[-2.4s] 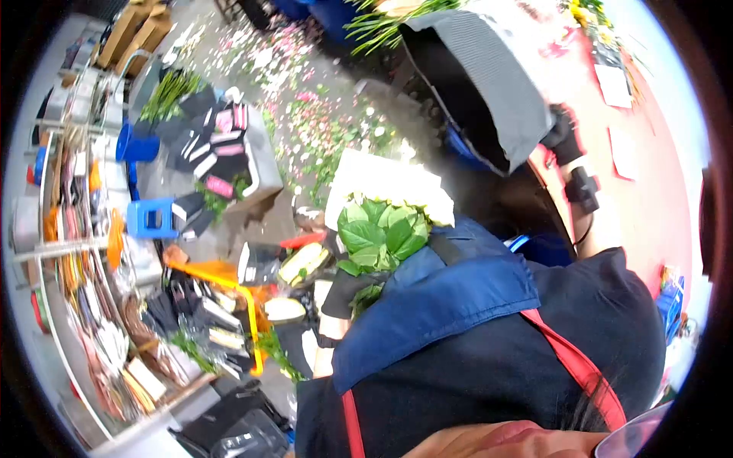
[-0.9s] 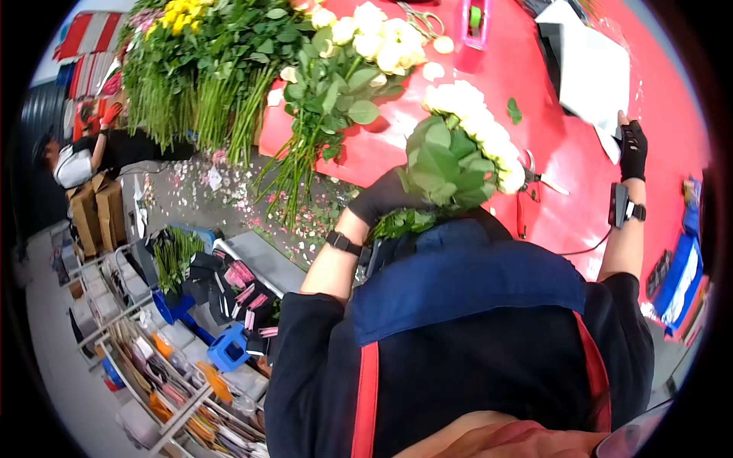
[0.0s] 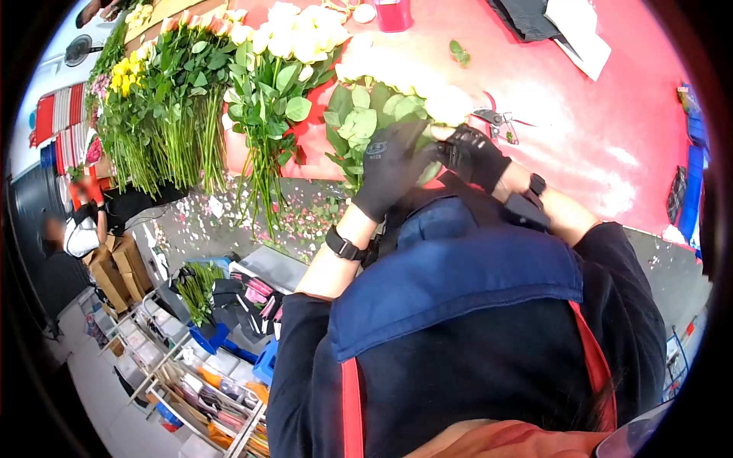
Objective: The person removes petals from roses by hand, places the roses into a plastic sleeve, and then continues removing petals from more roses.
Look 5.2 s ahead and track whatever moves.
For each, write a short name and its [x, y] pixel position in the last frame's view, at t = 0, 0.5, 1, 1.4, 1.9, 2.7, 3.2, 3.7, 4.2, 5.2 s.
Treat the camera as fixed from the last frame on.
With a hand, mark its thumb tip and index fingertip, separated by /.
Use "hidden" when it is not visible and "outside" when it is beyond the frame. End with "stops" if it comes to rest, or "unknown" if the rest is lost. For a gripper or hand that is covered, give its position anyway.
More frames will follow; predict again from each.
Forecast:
white rose: [449, 106] [435, 116] [424, 94] [434, 82] [425, 70] [389, 132] [383, 155] [358, 151] [380, 169] [372, 159]
left hand: [432, 149]/[423, 126] [425, 159]/[419, 138] [417, 131]/[418, 121] [429, 118]/[431, 110] [413, 117]/[423, 101] [392, 172]/[393, 148] [392, 189]/[390, 164] [376, 189]/[374, 170] [396, 196]/[388, 172] [379, 192]/[381, 179]
right hand: [438, 133]/[433, 128] [454, 133]/[462, 133] [460, 125]/[469, 120] [463, 127]/[476, 109] [476, 112]/[481, 93] [454, 141]/[454, 114] [412, 174]/[422, 165] [443, 157]/[439, 151] [417, 179]/[404, 164] [410, 171]/[412, 163]

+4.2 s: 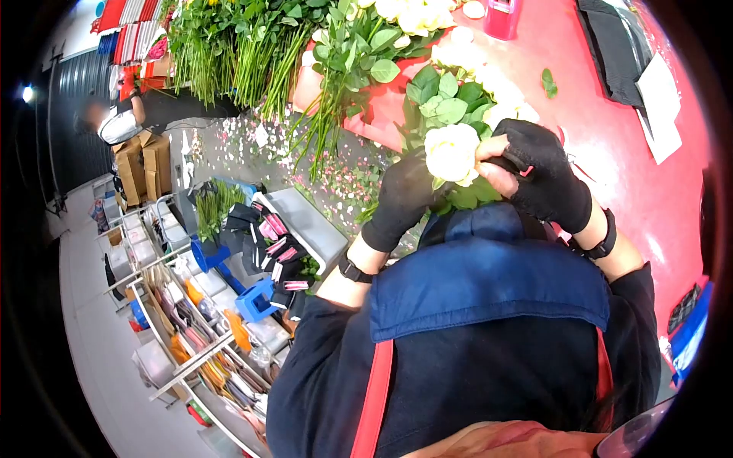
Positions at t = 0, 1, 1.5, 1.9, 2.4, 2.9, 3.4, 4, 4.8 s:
white rose: [452, 153] [444, 142] [427, 127] [440, 121] [455, 123] [453, 120] [456, 118] [455, 111] [385, 84]
left hand: [454, 184]/[455, 160] [439, 175]/[444, 164] [420, 163]/[427, 150] [430, 157]/[436, 146] [444, 157]/[452, 143] [445, 153]/[453, 146] [447, 154]/[452, 154] [439, 144]/[446, 150] [394, 120]/[387, 109]
right hand: [485, 175]/[479, 157] [478, 166]/[482, 161] [496, 131]/[498, 115] [471, 132]/[476, 128] [486, 145]/[489, 137] [489, 150]/[488, 138] [478, 156]/[476, 145] [494, 157]/[497, 147] [487, 128]/[490, 136]

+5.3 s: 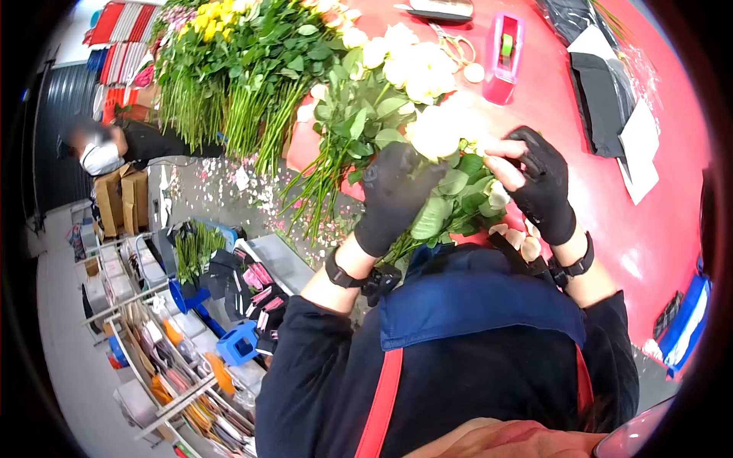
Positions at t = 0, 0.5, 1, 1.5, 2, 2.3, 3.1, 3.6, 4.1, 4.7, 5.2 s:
white rose: [434, 133] [458, 153] [444, 139] [354, 56] [357, 74] stops
white rose: hidden hidden [504, 195] [504, 195] [497, 187] [492, 186] [479, 222] [521, 212] [518, 216] [474, 238] [463, 222]
left hand: [441, 170]/[431, 156] [467, 174]/[450, 139] [456, 181]/[450, 173] [376, 88]/[361, 81] [420, 241]/[421, 224] [382, 230]/[385, 213] [462, 235]/[460, 218] [492, 227]/[493, 218] [483, 221]/[483, 221] [441, 231]/[455, 218] [444, 228]/[448, 209]
right hand: [489, 162]/[490, 152] [480, 166]/[488, 157] [522, 153]/[520, 166] [530, 203]/[534, 199] [502, 203]/[496, 204] [501, 201]/[494, 203] [484, 255]/[478, 236] [546, 226]/[546, 216] [510, 234]/[515, 228] [502, 234]/[504, 225] [486, 228]/[492, 225]

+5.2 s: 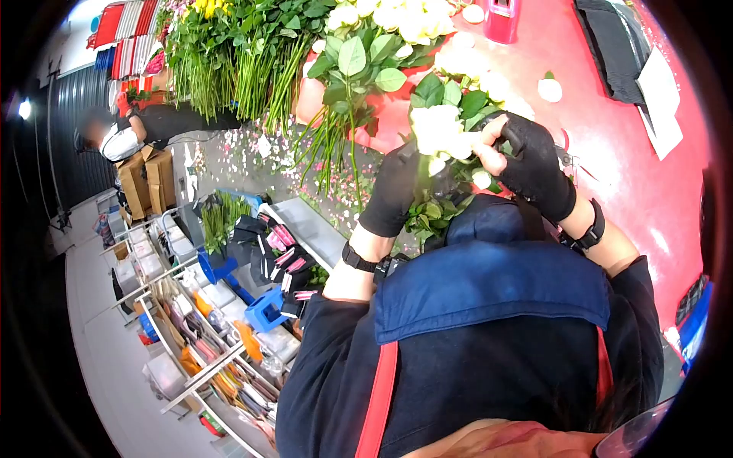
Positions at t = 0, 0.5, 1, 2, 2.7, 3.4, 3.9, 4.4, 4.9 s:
white rose: [441, 132] [435, 114] [393, 114] [346, 15] stops
white rose: hidden hidden hidden [499, 99] [492, 107] [496, 128] [495, 115] [448, 96] [328, 41]
left hand: [438, 156]/[443, 138] [434, 147]/[439, 124] [396, 144]/[410, 139] [482, 134]/[476, 123] [465, 156]/[461, 159] [450, 161]/[460, 153] [461, 151]/[465, 139] [419, 129]/[423, 119] [362, 58]/[335, 52]
right hand: [481, 151]/[488, 148] [443, 154]/[452, 149] [461, 147]/[466, 135] [488, 145]/[479, 139] [507, 139]/[509, 121] [504, 139]/[491, 122] [505, 128]/[503, 128] [541, 97]/[541, 93] [505, 133]/[497, 138]

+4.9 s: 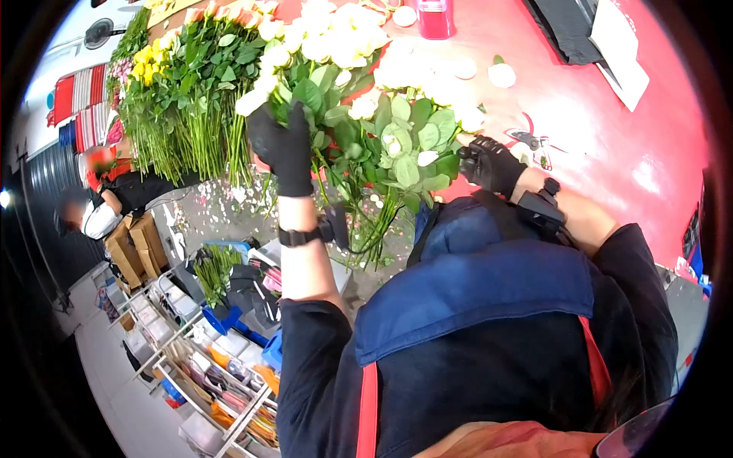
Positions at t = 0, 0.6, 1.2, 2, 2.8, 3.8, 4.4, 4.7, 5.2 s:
white rose: [470, 120] [423, 146] [437, 177] [415, 151] [379, 137] [264, 95] [261, 101] stops
white rose: hidden hidden hidden hidden hidden [464, 105] [451, 88] [418, 132] [394, 155]
left hand: [297, 102]/[270, 102] [419, 175]/[418, 154] [435, 194]/[438, 174] [417, 187]/[415, 174] [386, 168]/[400, 153] [323, 123]/[272, 114] [332, 221]/[331, 218] [397, 196]/[379, 169] [402, 188]/[398, 160]
right hand: [463, 136]/[457, 143] [466, 164]/[461, 155] [471, 158]/[472, 161] [455, 185]/[453, 170] [483, 139]/[494, 133] [427, 148]/[430, 155] [428, 111]/[428, 117] [410, 175]/[399, 155] [432, 165]/[427, 156]

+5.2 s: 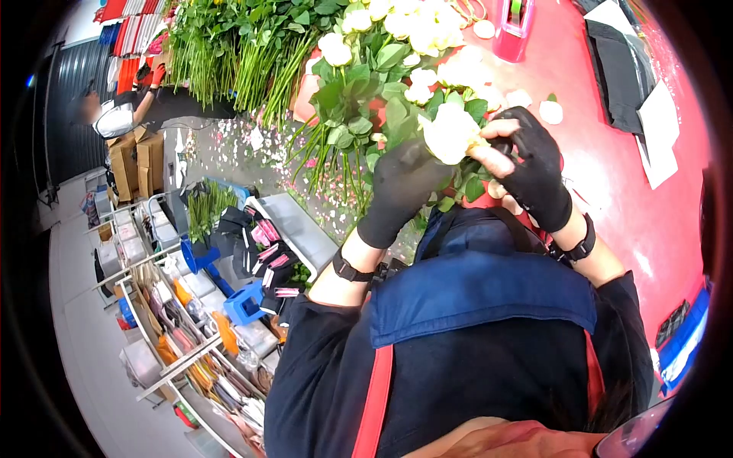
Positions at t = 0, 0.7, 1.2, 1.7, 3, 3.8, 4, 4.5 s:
white rose: [451, 134] [456, 134] [435, 127] [418, 113] [338, 44] [344, 46] stops
left hand: [447, 166]/[450, 141] [455, 165]/[453, 147] [431, 161]/[435, 149] [413, 144]/[425, 137] [365, 62]/[343, 47] [511, 146]/[500, 140] [508, 142]/[500, 132] [506, 142]/[500, 145]
right hand: [483, 153]/[484, 143] [485, 154]/[491, 149] [488, 155]/[497, 153] [474, 136]/[475, 127] [492, 177]/[484, 175] [523, 140]/[532, 142] [524, 134]/[531, 131] [519, 138]/[528, 126]

